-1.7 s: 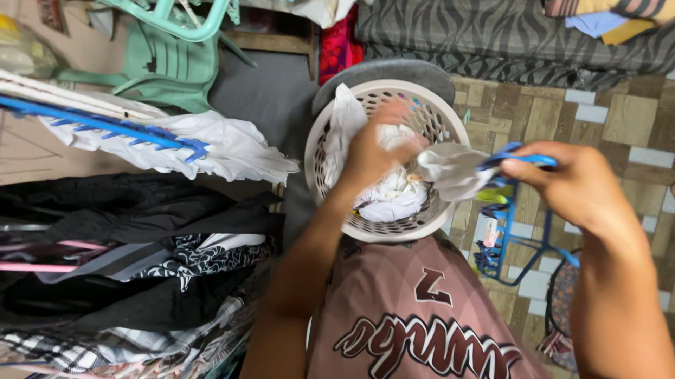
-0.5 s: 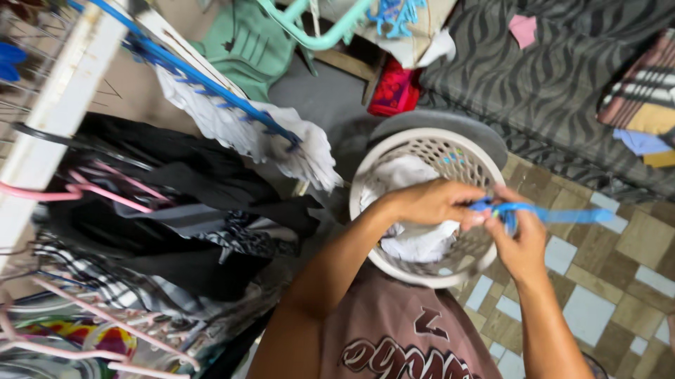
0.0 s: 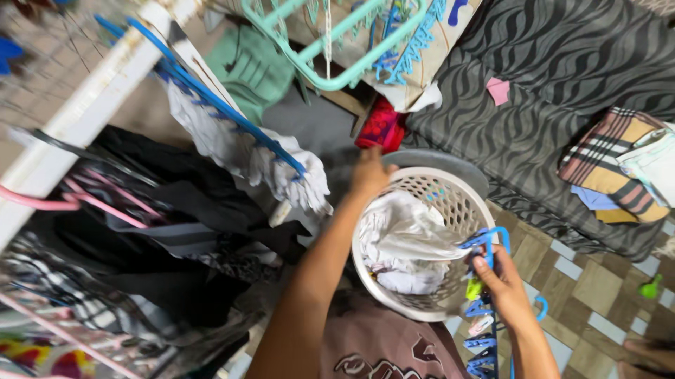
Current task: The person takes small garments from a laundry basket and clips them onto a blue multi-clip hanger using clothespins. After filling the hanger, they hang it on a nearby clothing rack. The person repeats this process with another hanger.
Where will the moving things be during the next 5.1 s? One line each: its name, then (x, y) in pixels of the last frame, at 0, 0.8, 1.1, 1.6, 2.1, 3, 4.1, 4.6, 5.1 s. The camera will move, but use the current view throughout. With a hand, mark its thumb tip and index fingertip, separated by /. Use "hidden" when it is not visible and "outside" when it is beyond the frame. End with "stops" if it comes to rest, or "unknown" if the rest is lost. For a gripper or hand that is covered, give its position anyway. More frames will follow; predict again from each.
blue multi-clip hanger: (496, 305) (561, 310) (559, 324) (571, 340) (569, 325) (550, 324) (622, 288) (595, 327) (579, 339)
cream small garment: (427, 237) (466, 238) (469, 245) (485, 257) (499, 240) (451, 237) (500, 245) (500, 243) (508, 240)
off-white small garment: hidden (385, 234) (379, 235) (411, 255) (485, 267) (485, 266) (490, 268) (501, 269) (501, 268)
white garment with colorful print: hidden hidden hidden hidden hidden hidden hidden (414, 258) (402, 245)
left hand: (395, 167)/(378, 148) (370, 232)/(360, 227) (380, 262)/(379, 260) (427, 249)/(428, 230) (475, 288)/(486, 219) (493, 280)/(493, 248) (387, 250)/(387, 248) (414, 227)/(414, 221) (368, 230)/(369, 223)
right hand: (479, 260)/(476, 253) (531, 252)/(526, 249) (536, 260)/(529, 261) (547, 266)/(540, 265) (547, 251)/(538, 245) (530, 248)/(522, 252) (580, 295)/(587, 267) (568, 281)/(591, 294) (569, 281)/(562, 283)

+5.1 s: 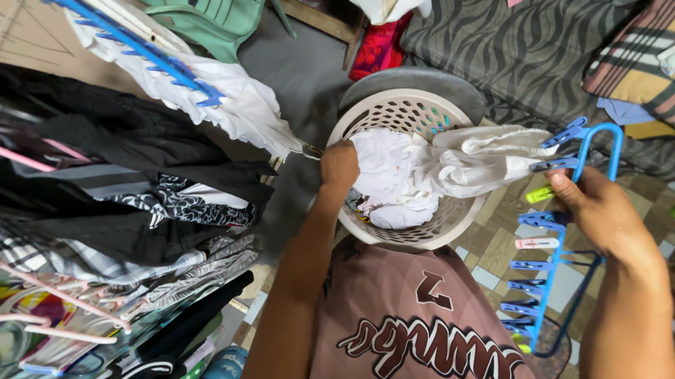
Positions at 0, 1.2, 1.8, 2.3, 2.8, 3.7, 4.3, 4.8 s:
blue multi-clip hanger: (564, 237) (558, 230) (547, 226) (546, 229) (551, 216) (506, 204) (507, 205) (598, 190)
cream small garment: (490, 141) (476, 137) (471, 142) (470, 146) (476, 128) (417, 130) (413, 133) hidden
off-white small garment: (483, 174) (473, 166) (466, 174) (463, 178) (467, 165) (397, 159) (392, 155) hidden
white garment with colorful print: (385, 166) (395, 160) (371, 109) (393, 112) (409, 203) (435, 165) (439, 160) (448, 186)
left hand: (347, 155)/(348, 147) (383, 134)/(391, 135) (372, 110)/(350, 101) (358, 108)/(376, 126) (411, 193)/(419, 178) (462, 193)/(450, 150) (462, 190)/(446, 149) (430, 150)/(410, 130)
right hand: (555, 176)/(552, 181) (536, 181)/(534, 174) (520, 177)/(520, 166) (519, 180)/(519, 169) (527, 169)/(526, 160) (486, 158)/(482, 149) (485, 160)/(482, 152) (488, 167)/(484, 160)

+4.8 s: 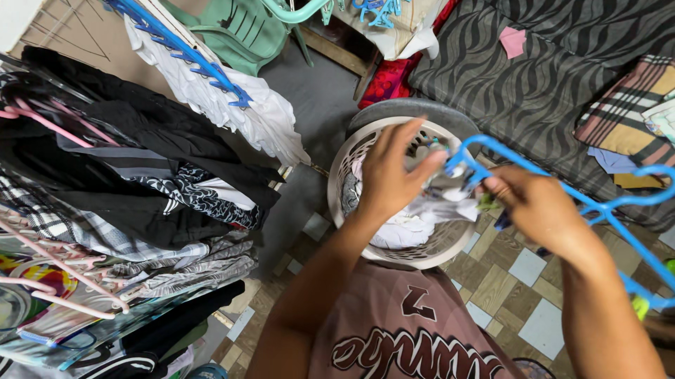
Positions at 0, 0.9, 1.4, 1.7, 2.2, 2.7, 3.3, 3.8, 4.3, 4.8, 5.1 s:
blue multi-clip hanger: (580, 211) (578, 222) (616, 220) (620, 232) (608, 211) (608, 206) (598, 202) (587, 204) (579, 209) (575, 212) (549, 203)
cream small garment: hidden hidden (506, 155) (511, 149) (507, 139) (501, 138) (499, 137) (487, 137) (482, 141) (486, 143) (482, 129)
off-white small garment: hidden hidden (516, 174) (517, 172) (513, 161) (512, 158) (506, 158) (498, 160) (490, 163) (493, 164) hidden
white garment with colorful print: (448, 200) (451, 199) (490, 201) (490, 198) (491, 189) (488, 186) (485, 186) (473, 185) (473, 188) (475, 190) (481, 177)
white garment with purple print: hidden hidden (403, 240) (413, 237) (390, 211) (402, 216) (369, 181) (372, 174) (375, 179) (397, 184) (439, 167)
left hand: (436, 161)/(419, 142) (530, 140)/(520, 140) (418, 189)/(413, 188) (421, 245)/(418, 244) (358, 167)/(357, 166) (418, 230)/(412, 219) (371, 217)/(370, 203) (377, 183)/(375, 181) (380, 192)/(377, 183) (401, 173)/(406, 166) (428, 190)/(436, 151)
right hand: (485, 185)/(482, 180) (492, 217)/(530, 209) (588, 217)/(609, 214) (590, 220)/(609, 220) (579, 204)/(593, 200) (576, 204)/(595, 200) (566, 198)/(579, 193) (551, 203)/(562, 201) (549, 202)/(557, 197) (549, 199)/(549, 195) (542, 177)/(524, 181)

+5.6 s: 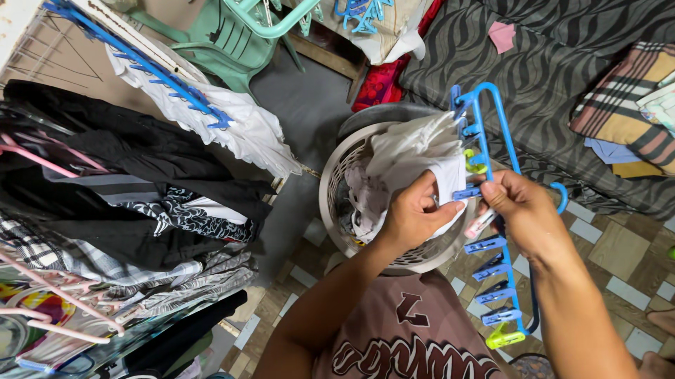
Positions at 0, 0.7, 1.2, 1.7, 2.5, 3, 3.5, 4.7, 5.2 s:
blue multi-clip hanger: (504, 205) (628, 212) (613, 207) (585, 196) (527, 174) (560, 162) (531, 170) (629, 199) (593, 194)
cream small garment: (417, 137) (540, 101) (531, 113) (503, 116) (447, 108) (449, 110) (443, 86) (525, 108) (521, 104)
off-white small garment: hidden hidden (550, 141) (525, 137) hidden hidden hidden (557, 125) (534, 125)
white garment with purple print: (445, 184) (497, 160) (491, 170) (481, 175) hidden hidden hidden (468, 209) (469, 204)
white strappy camisole: (412, 234) (412, 234) (407, 215) (414, 218) (451, 232) (447, 212) (399, 266) (418, 225) (400, 194)
left hand: (459, 206)/(456, 173) (404, 205)/(408, 207) (403, 204)/(406, 205) (388, 172)/(404, 158) (450, 191)/(456, 165) (397, 176)/(406, 155) (466, 169)/(468, 145) (329, 176)/(343, 171) (330, 117)/(345, 107)
right hand: (486, 186)/(474, 188) (604, 187)/(622, 167) (589, 197)/(605, 179) (558, 187)/(576, 162) (484, 190)/(488, 182) (525, 170)/(522, 163) (466, 197)/(485, 160) (625, 175)/(606, 165) (580, 171)/(564, 165)

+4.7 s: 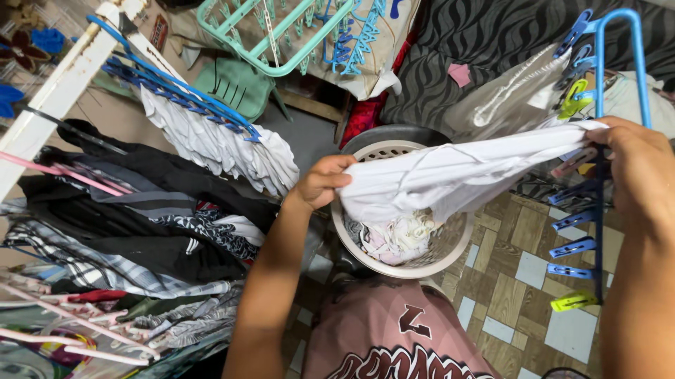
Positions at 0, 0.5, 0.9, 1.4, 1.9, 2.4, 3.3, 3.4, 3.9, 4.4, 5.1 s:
blue multi-clip hanger: (606, 153) (576, 158) (558, 151) (569, 155) (541, 149) (495, 172) (474, 207) (479, 205) (471, 183) (495, 160) (511, 134)
cream small garment: (504, 97) (499, 97) (456, 104) (456, 116) (449, 117) (410, 133) (402, 167) (404, 164) (399, 148) (411, 116) (423, 89)
off-white small garment: (533, 105) (515, 109) (501, 112) (485, 116) hidden hidden hidden hidden hidden (430, 130) hidden
white garment with colorful print: (533, 124) hidden hidden hidden hidden (429, 154) hidden hidden hidden (428, 151) (455, 116)
white strappy camisole: (448, 174) (424, 149) (487, 159) (476, 170) (446, 186) (445, 203) (440, 206) (441, 206) (446, 191) (447, 189) (463, 168)
left hand: (346, 180)/(358, 175) (347, 119)/(358, 111) (468, 196)/(454, 189) (420, 192)/(415, 185) (413, 184)/(415, 181) (475, 195)/(464, 192) (463, 213)/(451, 215) (467, 214)/(457, 214) (464, 187)/(449, 186) (477, 181)/(480, 160) (463, 160)/(474, 155)
right hand: (598, 134)/(580, 130) (561, 141)/(547, 141) (532, 147)/(518, 149) (534, 140)/(522, 140) (505, 135)/(505, 143) (483, 176)/(467, 167) (473, 246)/(495, 237) (470, 226)/(482, 223) (470, 183)/(465, 194) (488, 172)/(475, 160) (507, 137)/(491, 144)

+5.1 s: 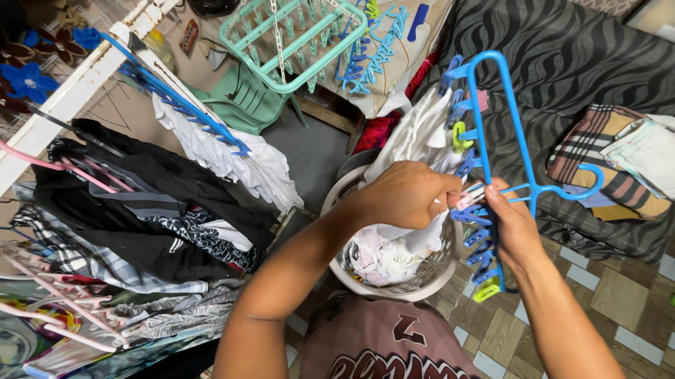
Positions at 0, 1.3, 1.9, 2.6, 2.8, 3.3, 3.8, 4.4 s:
blue multi-clip hanger: (496, 184) (519, 170) (602, 184) (609, 219) (603, 218) (572, 208) (515, 168) (496, 141)
cream small garment: (413, 128) (396, 120) (457, 128) (459, 149) (463, 147) (445, 134) (416, 124) (376, 125)
off-white small garment: hidden hidden (479, 138) (498, 152) (498, 152) (471, 146) (435, 129) (403, 119)
white garment with colorful print: (443, 158) hidden (485, 164) (494, 184) (494, 187) (472, 179) (448, 153) (419, 142)
white garment with purple print: hidden hidden (511, 171) (523, 194) (523, 195) (491, 190) (468, 174) (441, 154)
white strappy camisole: (427, 216) (438, 206) (482, 206) (488, 223) (493, 225) (463, 216) (456, 196) (458, 169)
small white garment: hidden hidden hidden (383, 258) (383, 258) (390, 257) (398, 194) (426, 206)
cream patterned garment: (406, 255) (406, 255) (406, 255) (387, 207) (391, 216) (379, 216) (379, 216) hidden
left hand: (438, 205)/(449, 202) (451, 170)/(452, 161) (381, 188)/(381, 191) (377, 190)/(373, 185) (377, 209)/(371, 199) (394, 234)/(392, 238) (415, 175)/(434, 173) (435, 176)/(441, 174)
right hand: (491, 187)/(476, 191) (525, 173)/(502, 164) (573, 205)/(589, 203) (581, 232)/(576, 230) (571, 227)/(572, 225) (532, 225)/(545, 207) (482, 204)/(492, 172) (476, 183)/(477, 163)

